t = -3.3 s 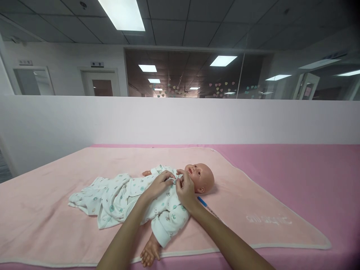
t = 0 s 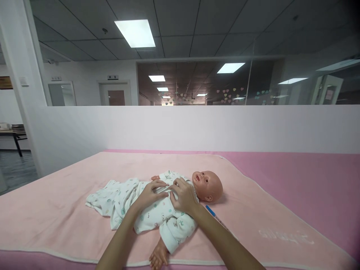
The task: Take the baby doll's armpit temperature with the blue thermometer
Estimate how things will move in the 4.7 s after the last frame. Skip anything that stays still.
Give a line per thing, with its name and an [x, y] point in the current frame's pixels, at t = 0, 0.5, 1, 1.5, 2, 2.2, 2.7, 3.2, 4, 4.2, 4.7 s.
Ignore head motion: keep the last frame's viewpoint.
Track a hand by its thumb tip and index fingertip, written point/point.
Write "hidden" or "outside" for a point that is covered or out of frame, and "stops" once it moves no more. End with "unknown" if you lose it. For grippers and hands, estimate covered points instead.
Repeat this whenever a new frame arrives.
left hand: [169, 194]/[170, 187] [168, 194]/[170, 190] [168, 191]/[169, 193] [167, 193]/[168, 190] [167, 193]/[169, 190] [167, 193]/[168, 191] [166, 192]/[169, 192] [167, 192]/[169, 190] [159, 205]/[165, 188] [156, 202]/[161, 192] [155, 200]/[161, 190]
right hand: [173, 192]/[171, 192] [172, 188]/[170, 190] [172, 190]/[171, 191] [172, 191]/[169, 191] [172, 190]/[169, 190] [172, 190]/[170, 191] [172, 190]/[169, 191] [172, 190]/[168, 190] [169, 192]/[167, 191] [164, 195]/[164, 193] [166, 191]/[167, 192]

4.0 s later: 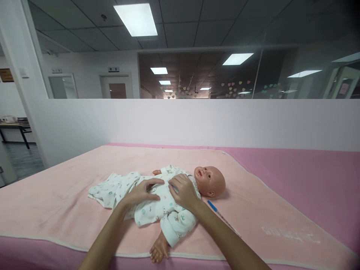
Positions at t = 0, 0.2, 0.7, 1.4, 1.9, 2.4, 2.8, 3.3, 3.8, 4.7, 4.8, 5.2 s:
left hand: [161, 198]/[166, 182] [157, 196]/[162, 186] [156, 193]/[163, 184] [153, 194]/[161, 187] [153, 191]/[160, 188] [154, 191]/[158, 185] [153, 192]/[155, 190] [154, 192]/[154, 192] [155, 192]/[158, 191] [157, 193]/[154, 194] stops

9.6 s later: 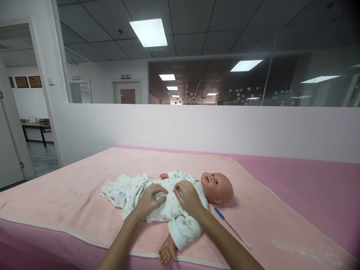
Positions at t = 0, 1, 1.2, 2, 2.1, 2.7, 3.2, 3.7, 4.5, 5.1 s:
blue-tipped thermometer: [231, 227] [231, 227] [231, 227] [231, 227] [231, 227] [229, 227] [207, 203] [203, 151] [199, 189] [204, 219]
left hand: [165, 197]/[169, 195] [165, 197]/[168, 194] [165, 195]/[168, 195] [165, 193]/[165, 196] [165, 192]/[164, 195] [194, 194]/[202, 192] [194, 178]/[198, 195] [171, 166]/[176, 173] [172, 169]/[173, 173] [174, 169]/[174, 172]
right hand: [176, 190]/[176, 191] [176, 190]/[176, 191] [177, 190]/[176, 192] [177, 191]/[176, 191] [180, 194]/[177, 193] [242, 239]/[240, 242] [216, 206]/[216, 209] [195, 149]/[187, 162] [201, 177]/[200, 196] [205, 199]/[203, 219]

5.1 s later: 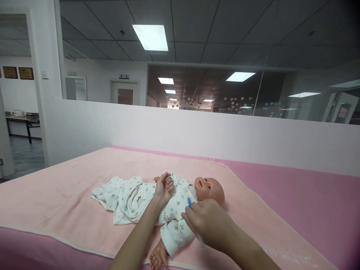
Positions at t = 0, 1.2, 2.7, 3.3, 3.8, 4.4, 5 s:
blue-tipped thermometer: [196, 222] [219, 227] stops
left hand: [168, 173]/[168, 176] [186, 191]/[188, 191] [171, 192]/[171, 195] [173, 196]/[173, 196] [173, 195]/[173, 195] [170, 195]/[171, 196] [160, 192]/[161, 199]
right hand: [197, 203]/[195, 222] [223, 212]/[209, 199] [189, 191]/[186, 187] [190, 191]/[185, 188] stops

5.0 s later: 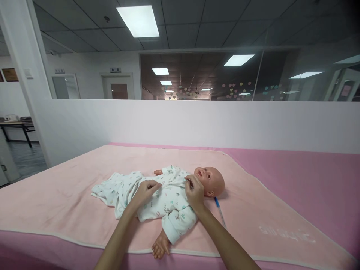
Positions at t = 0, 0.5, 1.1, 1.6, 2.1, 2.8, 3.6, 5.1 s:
blue-tipped thermometer: [220, 211] [220, 211] [220, 211] [220, 211] [220, 211] [220, 211] [199, 176] hidden
left hand: [160, 184]/[161, 191] [159, 189]/[159, 192] [160, 193]/[160, 194] [157, 192]/[157, 194] [152, 187]/[154, 183] [188, 184]/[188, 179] [174, 167]/[179, 173] [173, 171]/[167, 177]
right hand: [190, 182]/[185, 180] [190, 182]/[184, 180] [189, 182]/[184, 181] [190, 182]/[184, 182] [192, 181]/[186, 180] [226, 233]/[231, 233] [202, 176]/[201, 177] [192, 193]/[188, 192]

